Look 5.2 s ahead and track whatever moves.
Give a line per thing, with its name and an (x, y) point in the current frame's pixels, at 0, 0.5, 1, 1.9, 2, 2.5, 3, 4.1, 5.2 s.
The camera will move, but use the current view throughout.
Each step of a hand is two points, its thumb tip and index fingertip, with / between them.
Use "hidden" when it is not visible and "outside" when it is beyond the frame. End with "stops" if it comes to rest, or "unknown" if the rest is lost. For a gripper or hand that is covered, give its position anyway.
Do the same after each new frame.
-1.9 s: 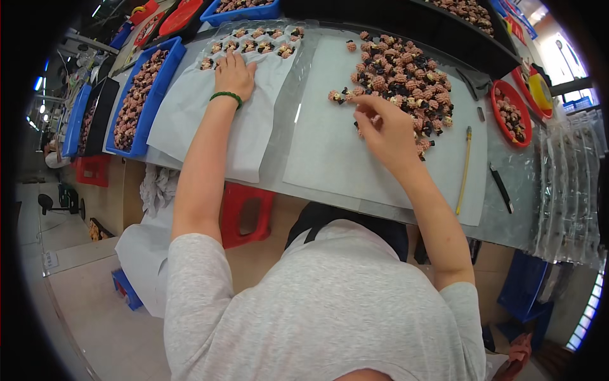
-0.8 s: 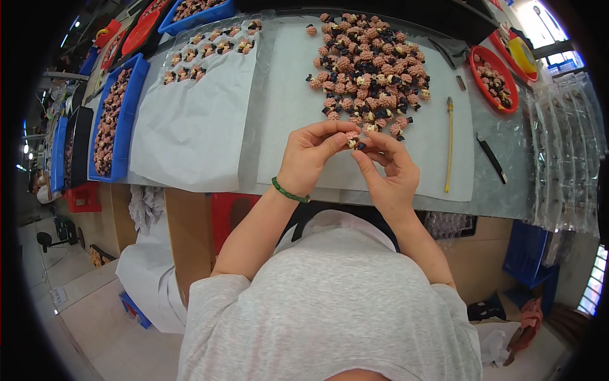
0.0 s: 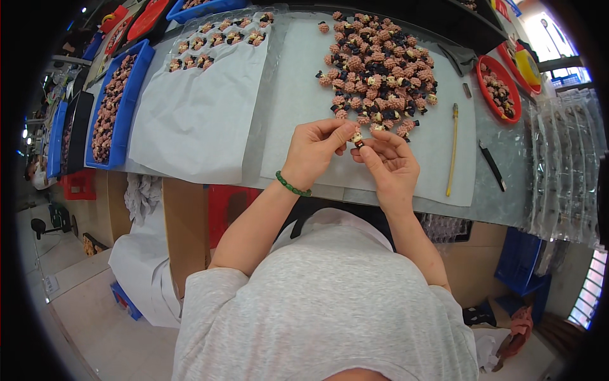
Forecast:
pink-haired figurine: (358, 138) (356, 139) (355, 140) (415, 123) (477, 115) (497, 138) stops
pink-haired figurine: hidden hidden hidden (341, 113) (341, 113) (341, 114) (363, 140) (356, 144) (340, 139)
pink-haired figurine: hidden hidden hidden hidden hidden (380, 129) (380, 129) (380, 129) (363, 142)
left hand: (350, 126)/(358, 126) (350, 126)/(358, 130) (350, 127)/(356, 133) (345, 133)/(347, 123) (335, 129)/(336, 118) (346, 128)/(339, 114) (358, 131)/(364, 130) (350, 133)/(359, 125) (357, 138)/(365, 129)
right hand: (367, 151)/(374, 132) (368, 151)/(375, 134) (367, 152)/(375, 134) (417, 137)/(426, 126) (473, 127)/(480, 121) (477, 139)/(481, 133) (373, 150)/(371, 137) (366, 156)/(371, 143) (372, 157)/(379, 139)

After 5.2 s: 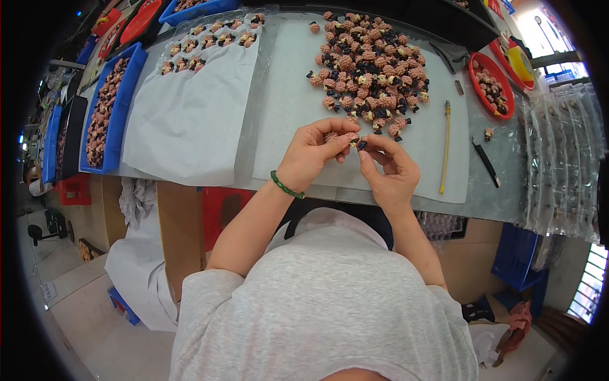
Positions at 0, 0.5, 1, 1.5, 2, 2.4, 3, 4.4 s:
pink-haired figurine: (354, 141) (347, 150) (241, 63) (229, 61) (219, 60) stops
pink-haired figurine: hidden hidden hidden (328, 102) (328, 104) (346, 130) (352, 134) (363, 134)
left hand: (348, 138)/(356, 128) (341, 135)/(348, 121) (257, 67)/(249, 50) (240, 56)/(216, 46) (311, 87)/(310, 73) (337, 119)/(349, 120) (341, 124)/(355, 123) (354, 133)/(359, 128)
right hand: (363, 156)/(370, 138) (358, 150)/(357, 140) (374, 137)/(360, 136) (375, 133)/(368, 127) (331, 109)/(332, 91) (354, 141)/(354, 123) (353, 149)/(366, 125) (375, 143)/(380, 129)

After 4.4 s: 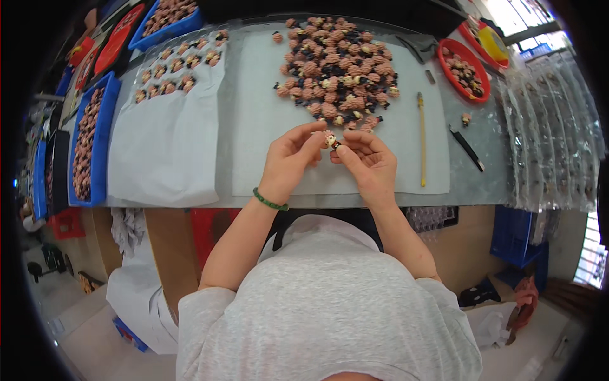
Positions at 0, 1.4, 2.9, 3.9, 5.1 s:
pink-haired figurine: (331, 140) (462, 118) stops
pink-haired figurine: hidden (330, 145) (331, 150) (454, 108) (454, 108)
pink-haired figurine: hidden (371, 121) (371, 121) (372, 120) (330, 150)
right hand: (346, 146)/(350, 131) (341, 158)/(345, 145) (342, 157)/(342, 148) (385, 125)/(387, 111) (340, 162)/(344, 145)

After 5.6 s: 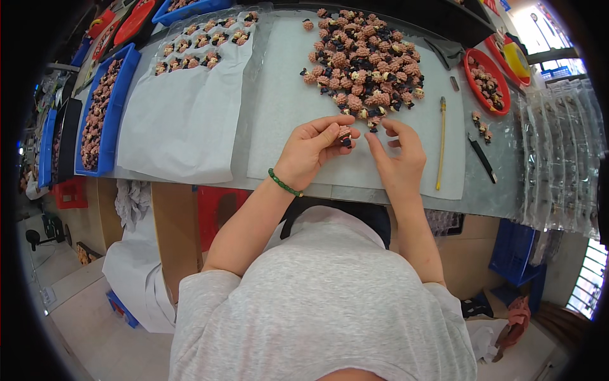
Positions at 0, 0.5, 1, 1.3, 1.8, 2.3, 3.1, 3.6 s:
pink-haired figurine: (374, 124) (360, 138) (355, 141) (355, 139) (347, 144) (232, 39) (231, 53) (230, 62)
left hand: (336, 123)/(352, 119) (354, 127)/(361, 126) (341, 139)/(357, 128) (337, 137)/(355, 122) (352, 153)/(356, 120) (243, 44)/(233, 42) (275, 64)/(257, 41) (337, 128)/(347, 127)
right hand: (375, 137)/(384, 124) (365, 147)/(365, 137) (363, 153)/(371, 133) (365, 152)/(373, 131) (359, 144)/(358, 139) (372, 139)/(363, 135) (357, 143)/(360, 130) (355, 151)/(362, 131)

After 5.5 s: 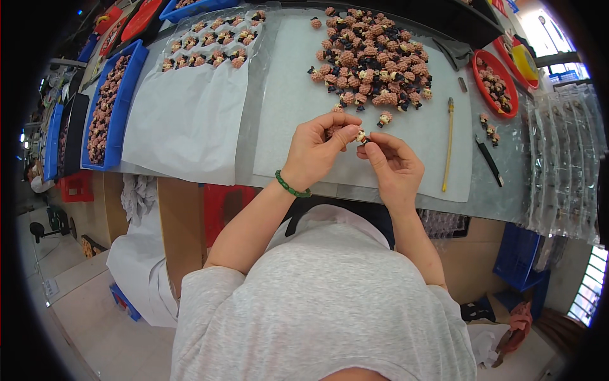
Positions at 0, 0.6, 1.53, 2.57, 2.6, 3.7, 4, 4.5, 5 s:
pink-haired figurine: (362, 137) (355, 139) (209, 65) (164, 81) (164, 81) (161, 86) stops
pink-haired figurine: (384, 119) (384, 119) (384, 119) (386, 121) (385, 121) (362, 136) (362, 137) (333, 123) (344, 130)
left hand: (354, 130)/(360, 122) (346, 138)/(358, 123) (216, 71)/(212, 57) (175, 77)/(157, 77) (175, 77)/(158, 77) (351, 131)/(359, 122) (351, 132)/(360, 122) (324, 120)/(331, 108) (338, 130)/(342, 116)
right hand: (371, 147)/(372, 133) (364, 152)/(373, 130) (367, 129)/(350, 127) (384, 133)/(384, 117) (384, 132)/(385, 117) (363, 152)/(379, 130) (361, 150)/(377, 129) (353, 126)/(350, 109) unknown

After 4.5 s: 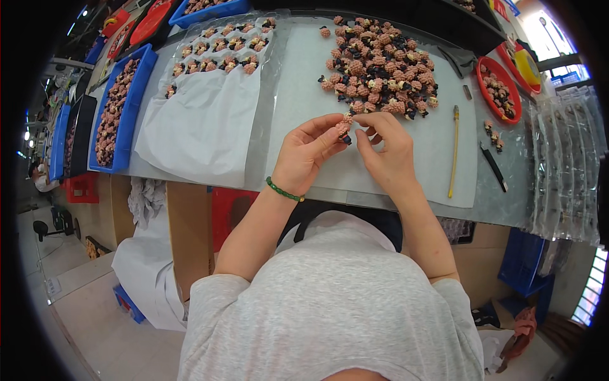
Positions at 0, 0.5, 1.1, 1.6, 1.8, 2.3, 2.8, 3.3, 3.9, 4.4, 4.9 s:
pink-haired figurine: (344, 130) (354, 137) (391, 145) (397, 142) (398, 141) (399, 147) (398, 148) (398, 151) (404, 162) (405, 162) (400, 151)
small red sanding strip: (467, 92) (467, 92) (467, 92) (463, 89) (432, 131) (413, 153) (408, 157) (408, 157) (413, 163) (412, 165) (419, 165)
left hand: (335, 128)/(341, 116) (349, 137)/(352, 123) (388, 147)/(391, 135) (393, 145)/(396, 131) (393, 145)/(397, 132) (397, 151)/(398, 142) (397, 153)/(398, 144) (399, 159)/(400, 146) (399, 170)/(404, 161) (399, 170)/(404, 161) (397, 157)/(396, 143)

